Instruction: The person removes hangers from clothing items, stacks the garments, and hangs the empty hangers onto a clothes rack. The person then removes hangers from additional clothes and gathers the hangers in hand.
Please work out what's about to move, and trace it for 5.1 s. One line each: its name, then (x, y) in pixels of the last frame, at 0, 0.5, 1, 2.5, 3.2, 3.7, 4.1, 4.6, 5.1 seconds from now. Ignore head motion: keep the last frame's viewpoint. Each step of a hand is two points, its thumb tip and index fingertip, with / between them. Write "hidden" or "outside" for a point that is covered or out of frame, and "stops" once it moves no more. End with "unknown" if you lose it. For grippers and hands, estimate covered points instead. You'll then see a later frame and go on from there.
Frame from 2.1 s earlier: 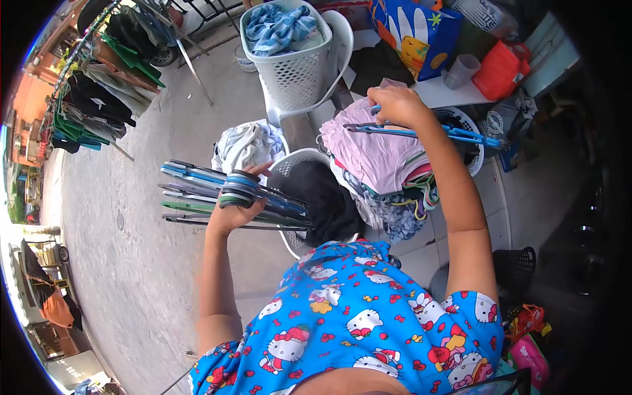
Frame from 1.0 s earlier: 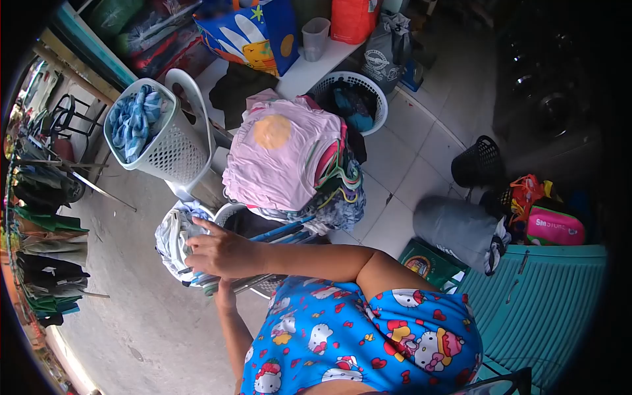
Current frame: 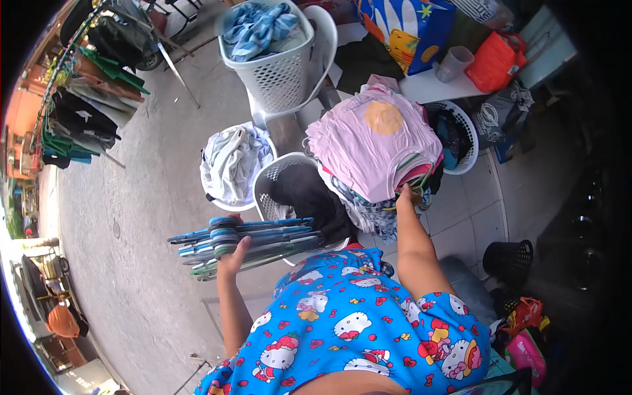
bunch of blue, grey and green hangers: (242, 249) (223, 301) (216, 328) (183, 369) outside hidden hidden hidden hidden
blue hangers: (240, 230) (212, 287) (205, 318) (176, 370) hidden hidden hidden hidden hidden
left hand: (250, 239)/(234, 217) (229, 288)/(208, 279) (219, 322)/(193, 312) (232, 372)/(234, 375) (250, 393)/(253, 391) outside unknown
right hand: (403, 183)/(415, 196) (296, 236)/(292, 220) (237, 314)/(206, 305) (174, 359)/(170, 361) outside unknown

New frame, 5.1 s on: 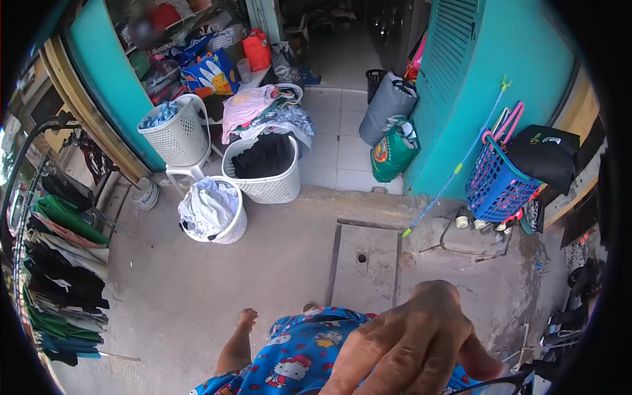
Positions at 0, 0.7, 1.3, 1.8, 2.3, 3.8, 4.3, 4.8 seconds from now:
light pink T-shirt with orange circle: (247, 105) (247, 105) (247, 105) (247, 105) (249, 106) (234, 58) stops
hot pink garment: hidden hidden (274, 95) (274, 95) (274, 95) (230, 45) hidden hidden
bunch of green, pink and pale hangers: hidden hidden (280, 94) (280, 94) (279, 100) (239, 28) hidden hidden
left hand: (254, 310)/(253, 307) (247, 267)/(248, 268) (242, 217)/(243, 221) (234, 132)/(234, 131) (272, 95)/(271, 91) (202, 37)/(185, 38) unknown
right hand: (501, 373)/outside (264, 143)/(252, 146) (279, 122)/(276, 124) (278, 104)/(276, 107) (276, 102)/(279, 104) (245, 28)/(242, 29) unknown

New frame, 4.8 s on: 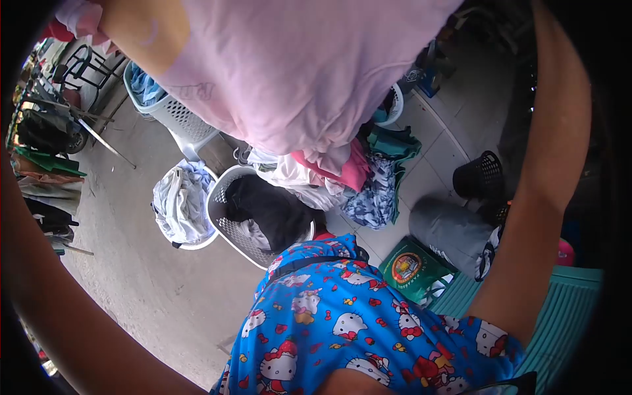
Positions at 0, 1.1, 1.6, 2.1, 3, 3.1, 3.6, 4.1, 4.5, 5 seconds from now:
light pink T-shirt with orange circle: (296, 69) (243, 180) stops
green and dark teal garments: (393, 146) (393, 146) (393, 146) (388, 186) (446, 157) (456, 141) (310, 67) (284, 140) (280, 136) (271, 132)
blue and white patterned garment: (373, 197) (373, 197) (373, 197) (408, 207) (486, 147) (519, 133) outside (314, 119) (326, 127) (326, 127)
white and purple hangers: hidden hidden (383, 178) (383, 177) (457, 189) (476, 197) (386, 86) (320, 147) (316, 140) (280, 158)
yellow hanger: hidden hidden hidden hidden (478, 192) (507, 187) (410, 49) (329, 135) stops
right hand: outside (365, 244)/(363, 242) (405, 218)/(405, 223) (393, 203)/(392, 205) (425, 232)/(427, 219) (425, 244)/(429, 226) (365, 149)/(360, 116) (326, 162)/(330, 172) (320, 142)/(328, 134) (268, 144)/(280, 141)

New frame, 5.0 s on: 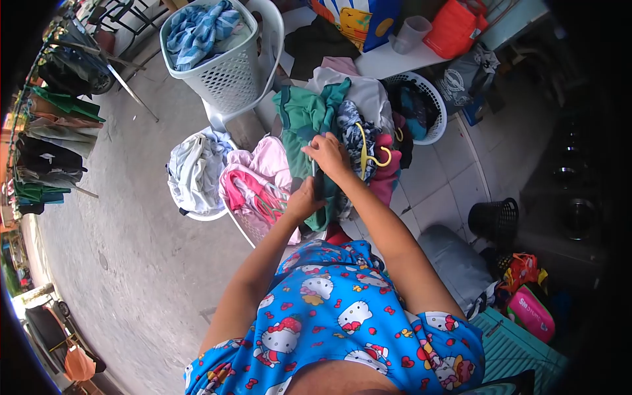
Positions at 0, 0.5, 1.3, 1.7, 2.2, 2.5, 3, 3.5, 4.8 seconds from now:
green and dark teal garments: (311, 133) (310, 125) (310, 139) (362, 140) stops
white and purple hangers: (314, 166) (309, 165) (338, 171) (385, 211) (272, 204) (320, 218) (315, 221) (309, 218) (297, 182)
yellow hanger: (365, 155) (365, 155) (365, 155) (365, 155) (371, 159) (360, 158) (360, 141) (339, 139) (299, 204)
left hand: (323, 201)/(315, 187) (326, 190)/(320, 178) (305, 211)/(310, 193) (355, 213)/(352, 167) (311, 187)/(311, 182) (349, 211)/(345, 203) (342, 198)/(337, 187) (343, 205)/(338, 197) (305, 157)/(307, 154)
right hand: (305, 148)/(318, 147) (298, 141)/(309, 140) (342, 112)/(353, 114) (398, 202)/(411, 198) (369, 162)/(371, 167) (351, 174)/(356, 175) (353, 157)/(353, 163) (329, 151)/(334, 154) (292, 221)/(284, 218)

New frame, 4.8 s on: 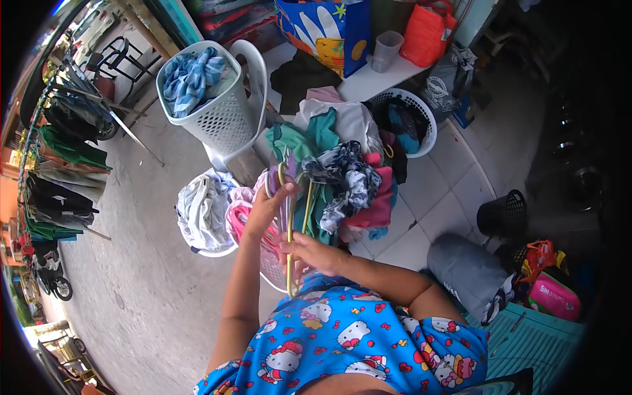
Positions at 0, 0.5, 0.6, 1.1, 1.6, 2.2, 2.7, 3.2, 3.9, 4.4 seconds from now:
green and dark teal garments: (304, 153) (304, 153) (304, 153) (304, 153) (341, 149) (461, 77) (412, 106) (408, 121) stops
blue and white patterned garment: (346, 183) (349, 184) (344, 187) (347, 174) (381, 205) (499, 107) (429, 117) (412, 145) stops
white and purple hangers: (286, 207) (285, 228) (274, 233) (249, 250) (246, 248) (256, 236) (248, 244) (230, 257) (236, 294) (239, 296)
yellow hanger: (291, 227) (274, 238) (264, 244) (243, 262) (244, 251) (254, 229) (252, 237) (234, 254) (236, 292) (239, 294)
left hand: (289, 184)/(292, 181) (286, 190)/(291, 193) (275, 195)/(278, 199) (226, 220)/(229, 221) (217, 218)/(219, 219) (219, 220)/(219, 209) (219, 226)/(200, 212) (218, 247)/(215, 227) (240, 281)/(239, 271) (245, 285)/(244, 276)
right hand: (284, 242)/(278, 241) (327, 166)/(327, 166) (354, 147)/(355, 147) (306, 187)/(319, 166) (387, 138)/(384, 130) (510, 46)/(507, 37) (448, 87)/(452, 87) (339, 162)/(334, 163) (287, 239)/(282, 223) (289, 233)/(285, 229)

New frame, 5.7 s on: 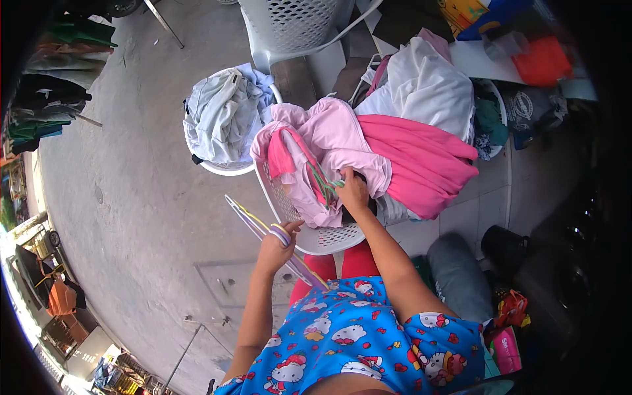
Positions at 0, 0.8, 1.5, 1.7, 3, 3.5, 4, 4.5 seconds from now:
light pink T-shirt with orange circle: (331, 143) (340, 278) outside (363, 372) (384, 329) (357, 255) (326, 280) (326, 280)
hot pink garment: (294, 158) (237, 192) (349, 317) (381, 278) (380, 250) (348, 203) (339, 210) (341, 204)
bunch of green, pink and pale hangers: (326, 183) outside hidden outside (386, 386) (365, 364) outside (251, 341)
white and purple hangers: (276, 242) (232, 296) outside (273, 368) (309, 310) (272, 319) (263, 292) (238, 237)
yellow hanger: (275, 235) (234, 285) outside (288, 359) (330, 299) (295, 291) (244, 257) (239, 228)
left hand: (295, 234)/(302, 221) (232, 286)/(238, 253) outside outside/(246, 386) (282, 380)/(296, 327) (265, 361)/(277, 307) (298, 265)/(297, 226) (239, 234)/(234, 214)
right hand: (340, 185)/(345, 172) (393, 168)/(412, 102) (423, 228)/(390, 189) (450, 159)/(441, 170) (403, 193)/(396, 190) (394, 161)/(392, 160) (320, 246)/(316, 221) (348, 256)/(347, 250)

